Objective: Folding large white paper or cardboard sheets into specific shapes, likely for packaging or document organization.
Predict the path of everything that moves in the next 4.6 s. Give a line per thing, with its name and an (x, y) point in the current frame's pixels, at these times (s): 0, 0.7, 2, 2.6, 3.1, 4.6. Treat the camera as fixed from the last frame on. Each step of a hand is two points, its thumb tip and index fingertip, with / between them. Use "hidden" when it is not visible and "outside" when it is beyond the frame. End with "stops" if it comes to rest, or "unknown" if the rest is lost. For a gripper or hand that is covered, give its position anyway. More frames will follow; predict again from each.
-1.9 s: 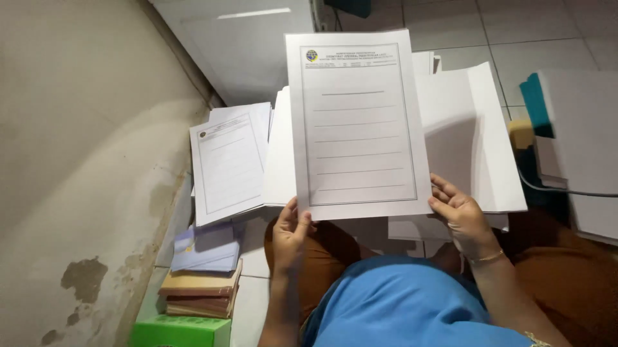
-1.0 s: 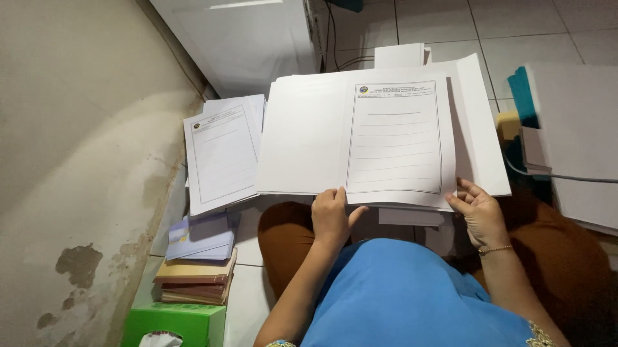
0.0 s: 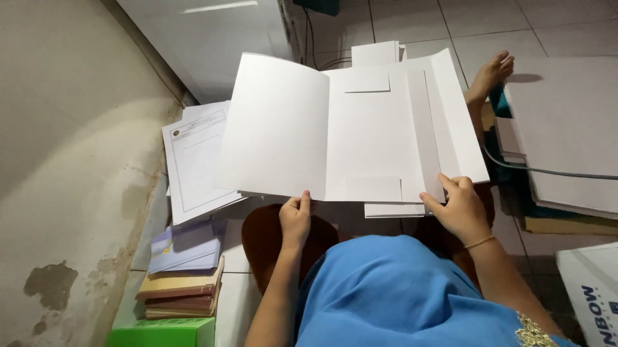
white folder with printed cover: (352, 133) (355, 126) (352, 119) (352, 119) (359, 124) (355, 119)
left hand: (307, 191)/(312, 206) (320, 180)/(321, 203) (370, 139)/(344, 119) (365, 137)/(343, 116) (361, 136)/(344, 119) (364, 139)/(347, 122)
right hand: (421, 195)/(442, 177) (472, 176)/(473, 159) (404, 66)/(429, 56) (417, 156)/(414, 140) (396, 199)/(406, 200) (410, 66)/(434, 56)

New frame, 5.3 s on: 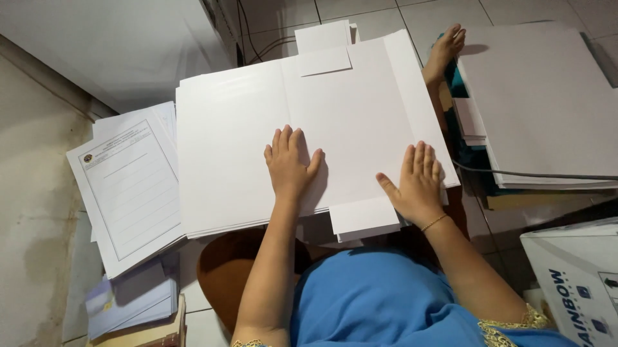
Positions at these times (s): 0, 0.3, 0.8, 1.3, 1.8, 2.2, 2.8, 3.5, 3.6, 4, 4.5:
right hand: (376, 174)/(411, 148) (338, 197)/(357, 165) (365, 185)/(378, 155) (370, 81)/(390, 60) (372, 102)/(392, 80) (384, 183)/(400, 154) (329, 219)/(335, 184) (362, 71)/(377, 52) (360, 66)/(376, 48) (373, 114)/(389, 92) (353, 201)/(366, 170)

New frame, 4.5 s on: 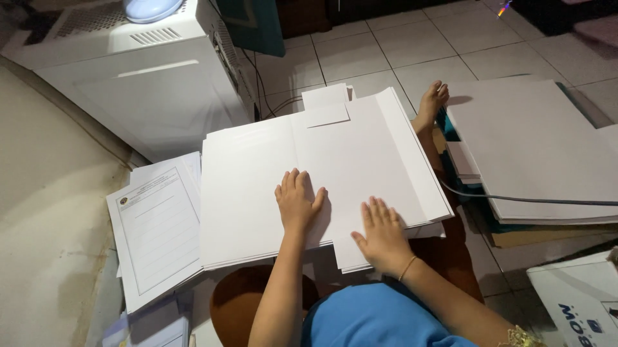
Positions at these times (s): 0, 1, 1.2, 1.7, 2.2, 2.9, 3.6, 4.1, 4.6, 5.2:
left hand: (323, 188)/(305, 174) (324, 189)/(306, 174) (324, 188)/(305, 174) (323, 189)/(305, 175) (323, 188)/(305, 174) (323, 189)/(305, 175) (323, 189)/(305, 175) (324, 188)/(305, 174) (333, 191)/(311, 170) (328, 158)/(299, 139)
right hand: (352, 233)/(364, 205) (358, 134)/(374, 116) (353, 121)/(367, 104) (371, 173)/(385, 153) (334, 243)/(347, 211) (370, 179)/(388, 159) (357, 144)/(373, 125) (378, 218)/(387, 197) (328, 264)/(327, 231) (368, 241)/(379, 207)

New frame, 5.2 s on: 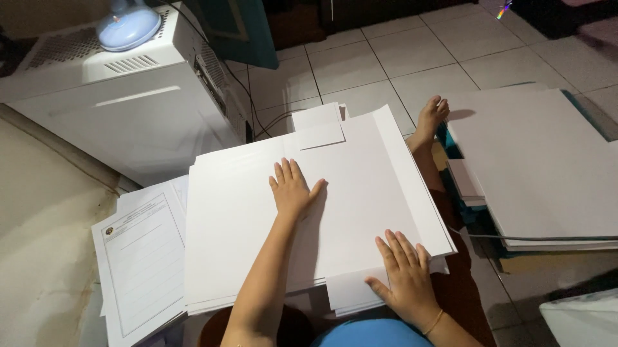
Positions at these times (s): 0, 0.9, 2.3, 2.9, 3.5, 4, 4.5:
left hand: (323, 181)/(292, 161) (303, 117)/(303, 112) (335, 244)/(305, 221) (332, 134)/(297, 127) (309, 154)/(282, 139) (334, 250)/(301, 227) (320, 195)/(289, 174)

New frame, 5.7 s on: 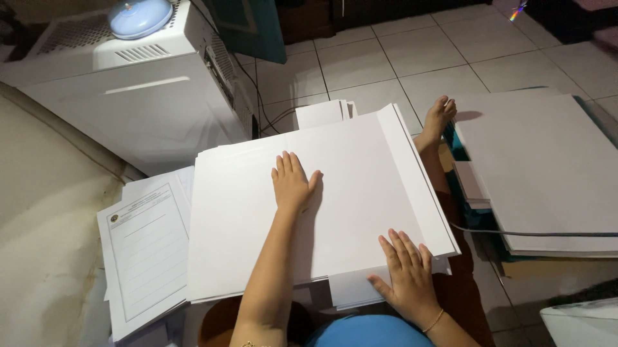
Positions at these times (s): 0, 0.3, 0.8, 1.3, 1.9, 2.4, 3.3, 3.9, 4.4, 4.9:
left hand: (318, 172)/(292, 154) (338, 241)/(304, 216) (330, 198)/(299, 174) (345, 131)/(312, 123) (320, 157)/(294, 140) (340, 263)/(313, 236) (364, 142)/(337, 119) (325, 172)/(293, 157) (296, 248)/(260, 230) (311, 242)/(279, 222)
right hand: (369, 277)/(382, 237) (372, 277)/(385, 238) (371, 278)/(384, 238) (369, 280)/(383, 241) (370, 279)/(382, 239) (372, 280)/(385, 240) (370, 279)/(382, 240) (373, 279)/(385, 239) (387, 262)/(403, 228) (363, 231)/(385, 209)

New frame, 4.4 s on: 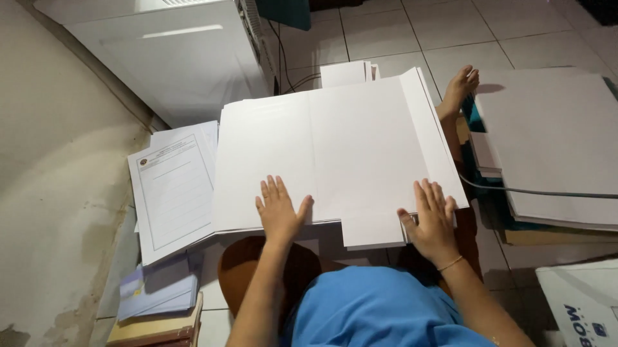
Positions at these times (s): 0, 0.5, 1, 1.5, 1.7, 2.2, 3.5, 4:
left hand: (311, 197)/(278, 180) (325, 193)/(296, 174) (268, 192)/(235, 182) (329, 202)/(325, 177) (271, 192)/(242, 181) (293, 200)/(270, 180) (244, 225)/(234, 228) (244, 224)/(238, 229)
right hand: (396, 211)/(413, 184) (375, 186)/(397, 169) (400, 182)/(422, 163) (349, 201)/(345, 181) (396, 187)/(414, 165) (369, 205)/(379, 180) (443, 209)/(458, 189) (440, 185)/(443, 179)

